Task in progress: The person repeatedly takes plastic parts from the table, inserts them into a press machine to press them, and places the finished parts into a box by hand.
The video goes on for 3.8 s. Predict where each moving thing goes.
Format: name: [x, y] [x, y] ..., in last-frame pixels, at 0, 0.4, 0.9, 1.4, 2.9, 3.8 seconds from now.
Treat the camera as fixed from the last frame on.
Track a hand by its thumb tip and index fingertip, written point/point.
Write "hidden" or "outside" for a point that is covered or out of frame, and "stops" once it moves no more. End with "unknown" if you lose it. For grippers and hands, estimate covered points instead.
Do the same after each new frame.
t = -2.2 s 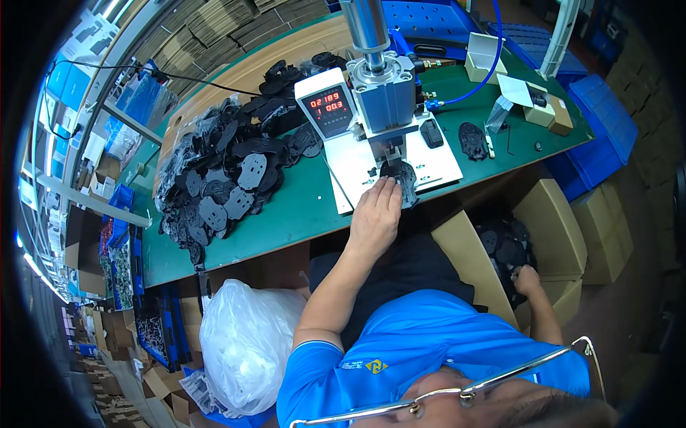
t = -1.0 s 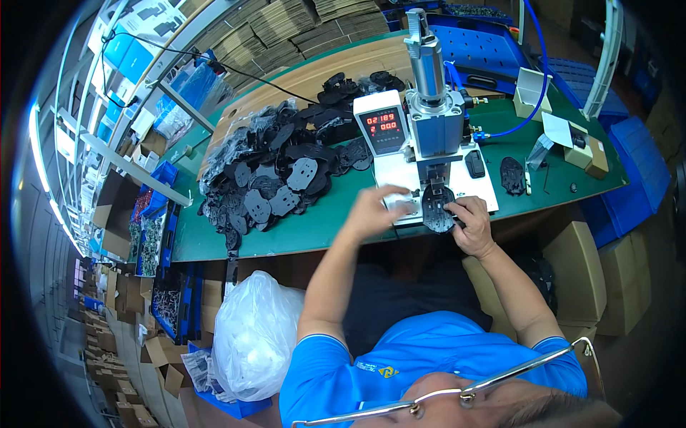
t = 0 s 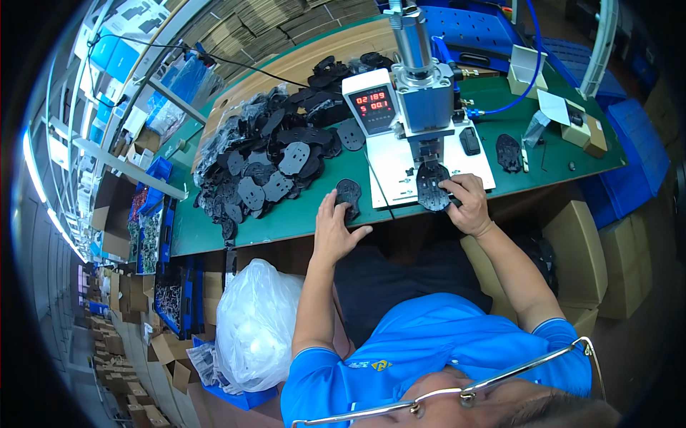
black oval plastic plate: [433, 186] [433, 184] [516, 244] hidden hidden hidden
black oval plastic plate: [346, 200] [360, 215] [431, 186] [432, 185] [434, 186] [494, 213]
black oval plastic plate: [350, 134] [350, 134] [350, 134] [350, 134] [328, 145] [433, 194]
left hand: [363, 225]/[347, 206] [352, 232]/[359, 214] [416, 204]/[432, 184] [415, 207]/[432, 184] [330, 148]/[326, 144] [415, 206]/[429, 189]
right hand: [447, 201]/[442, 184] [448, 196]/[442, 182] [523, 249]/[525, 237] [504, 234]/[507, 212] [445, 197]/[441, 180] [498, 220]/[500, 207]

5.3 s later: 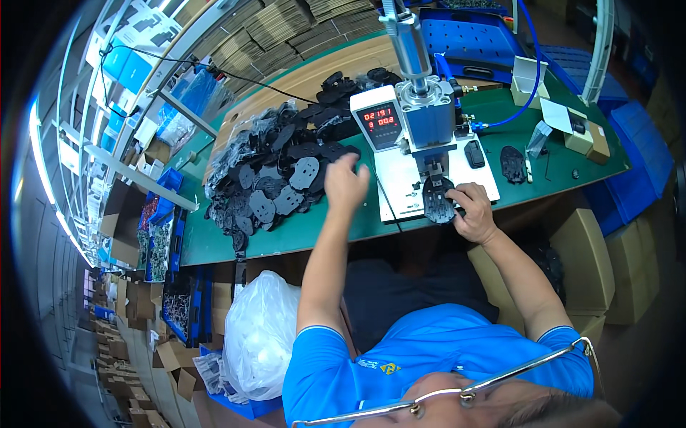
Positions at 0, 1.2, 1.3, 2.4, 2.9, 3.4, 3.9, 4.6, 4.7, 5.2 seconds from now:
black oval plastic plate: [438, 199] [436, 199] [435, 199] [534, 284] hidden hidden hidden hidden hidden hidden
black oval plastic plate: [343, 157] [363, 226] [362, 230] [438, 197] stops
black oval plastic plate: hidden [342, 165] [342, 165] [342, 165] [342, 165] [342, 165] [350, 179] [365, 230] stops
left hand: [366, 169]/[358, 159] [361, 245]/[355, 226] [359, 247]/[355, 228] [434, 213]/[438, 196] [432, 217]/[439, 194] [413, 211]/[408, 190] [363, 192]/[357, 181] [362, 246]/[364, 231] [360, 242]/[362, 230] [364, 234]/[364, 223]
right hand: [456, 211]/[448, 194] [452, 209]/[446, 194] [452, 207]/[447, 193] [538, 289]/[538, 275] [469, 214]/[463, 194] [455, 210]/[448, 194] stops

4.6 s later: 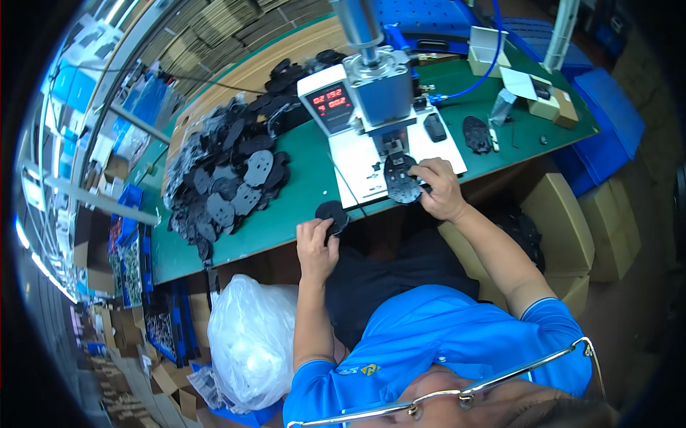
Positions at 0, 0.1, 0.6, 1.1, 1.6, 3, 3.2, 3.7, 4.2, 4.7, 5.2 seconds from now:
black oval plastic plate: [402, 179] [403, 179] [403, 177] [438, 179] [515, 250] hidden hidden hidden hidden hidden hidden
black oval plastic plate: [331, 218] [332, 218] [335, 219] [390, 190] [403, 180] [404, 178] [404, 177] [406, 178] [403, 178] [477, 206] [508, 250]
black oval plastic plate: [258, 168] [258, 168] [258, 168] [258, 168] [258, 168] [258, 168] [261, 162] [310, 197] [323, 223] [404, 184] [407, 178]
left hand: [331, 236]/[330, 220] [329, 232]/[328, 219] [331, 223]/[330, 212] [370, 211]/[387, 187] [387, 196]/[402, 177] [284, 165]/[264, 156] [267, 170]/[249, 169] [320, 204]/[315, 198] [317, 239]/[319, 219] [387, 201]/[400, 180] [391, 198]/[405, 173]
right hand: [422, 189]/[413, 173] [422, 189]/[413, 173] [422, 188]/[413, 172] [447, 190]/[447, 175] [519, 250]/[523, 241] [422, 187]/[415, 172] [423, 188]/[415, 172] [424, 188]/[416, 172] [420, 187]/[412, 172] [486, 215]/[485, 201] [512, 258]/[512, 240]

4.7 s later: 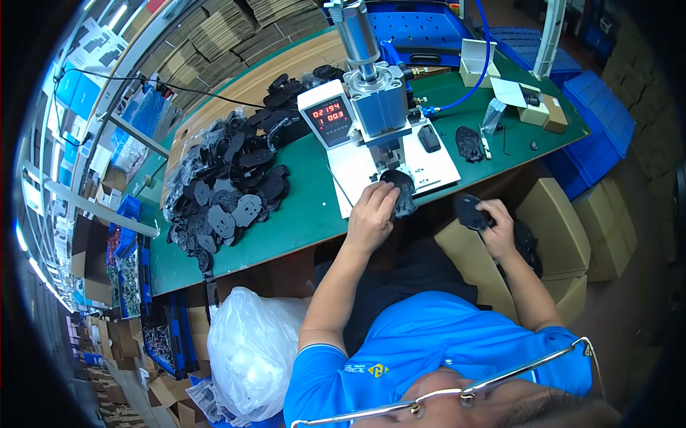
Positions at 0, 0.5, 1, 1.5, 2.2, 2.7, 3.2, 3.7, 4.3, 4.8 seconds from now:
black oval plastic plate: [471, 212] [504, 254] hidden hidden hidden hidden hidden hidden hidden hidden
black oval plastic plate: [399, 193] [402, 186] [400, 187] [398, 188] [398, 187] [398, 187] [404, 183] [507, 243] hidden hidden
black oval plastic plate: hidden [276, 179] [276, 179] [276, 179] [313, 218] [318, 232] [347, 209] [400, 189] stops
left hand: [384, 210]/[396, 190] [387, 207]/[400, 183] [386, 209]/[400, 182] [312, 188]/[295, 168] [297, 229]/[295, 220] [327, 245]/[318, 229] [341, 220]/[342, 210] [386, 201]/[396, 186] [385, 203]/[396, 187] [377, 210]/[378, 184]
right hand: [480, 221]/[479, 207] [509, 262]/[508, 244] [422, 200]/[410, 180] [417, 196]/[408, 181] [416, 197]/[407, 181] [412, 199]/[405, 183] [418, 193]/[411, 178] [511, 246]/[513, 236] [454, 209]/[450, 184] [419, 200]/[409, 182]

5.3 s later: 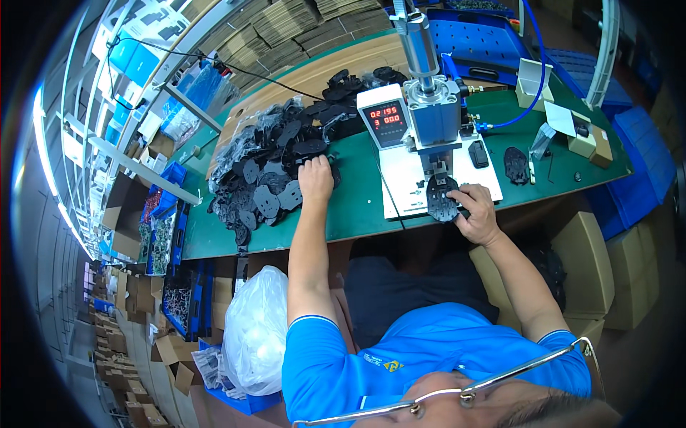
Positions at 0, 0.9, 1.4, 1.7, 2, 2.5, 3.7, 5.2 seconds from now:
black oval plastic plate: [443, 198] [442, 198] [497, 227] [536, 289] [536, 293] hidden hidden hidden
black oval plastic plate: [323, 167] [361, 229] [437, 200] [445, 197] [446, 195] [445, 197] [445, 196] [527, 264]
black oval plastic plate: [330, 181] [330, 181] [330, 181] [330, 181] [330, 181] [330, 181] [358, 217] [445, 198]
left hand: [323, 167]/[322, 161] [362, 242]/[361, 230] [418, 217]/[431, 203] [433, 211]/[441, 198] [434, 212]/[442, 198] [431, 212]/[442, 196] [368, 238]/[356, 213] [430, 211]/[445, 195]
right hand: [457, 214]/[452, 195] [455, 213]/[451, 195] [503, 239]/[504, 222] [541, 290]/[547, 282] [539, 303]/[549, 288] [472, 217]/[465, 193] [457, 216]/[452, 197] [522, 278]/[525, 261]

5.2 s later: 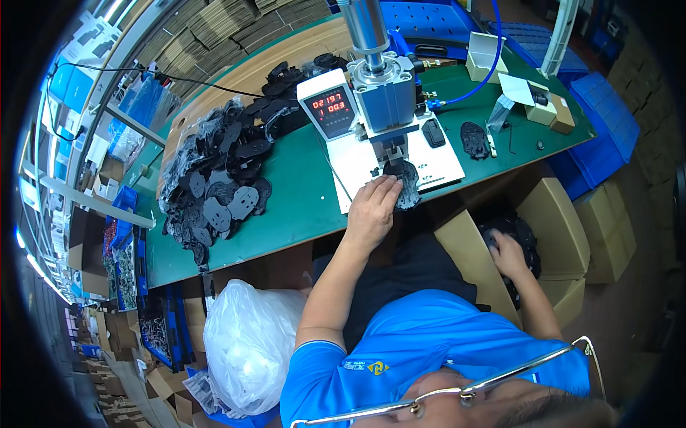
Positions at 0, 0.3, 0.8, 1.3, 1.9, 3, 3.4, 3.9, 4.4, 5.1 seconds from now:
black oval plastic plate: [402, 184] [401, 183] [403, 185] [402, 183] [403, 182] [511, 263] hidden hidden hidden hidden
black oval plastic plate: [217, 214] [217, 214] [217, 214] [218, 210] [303, 213] [402, 183] stops
black oval plastic plate: [260, 196] [260, 196] [260, 196] [260, 196] [260, 196] [260, 196] [260, 196] [260, 196] [293, 198] [300, 195]
black oval plastic plate: [243, 202] [243, 202] [243, 202] [243, 202] [243, 202] [243, 202] [243, 202] [243, 202] [243, 202] [274, 222]
left hand: [388, 199]/[402, 181] [385, 200]/[399, 180] [384, 213]/[390, 185] [247, 218]/[227, 199] [322, 237]/[308, 216] [391, 201]/[402, 186] [397, 198]/[401, 186] [361, 202]/[347, 179] [308, 211]/[297, 198] [296, 232]/[270, 219]
right hand: [494, 250]/[494, 234] [438, 201]/[432, 178] [423, 197]/[413, 176] [418, 198]/[411, 176] [419, 197]/[411, 176] [514, 273]/[518, 254] [444, 198]/[439, 176] [422, 196]/[412, 178] stops

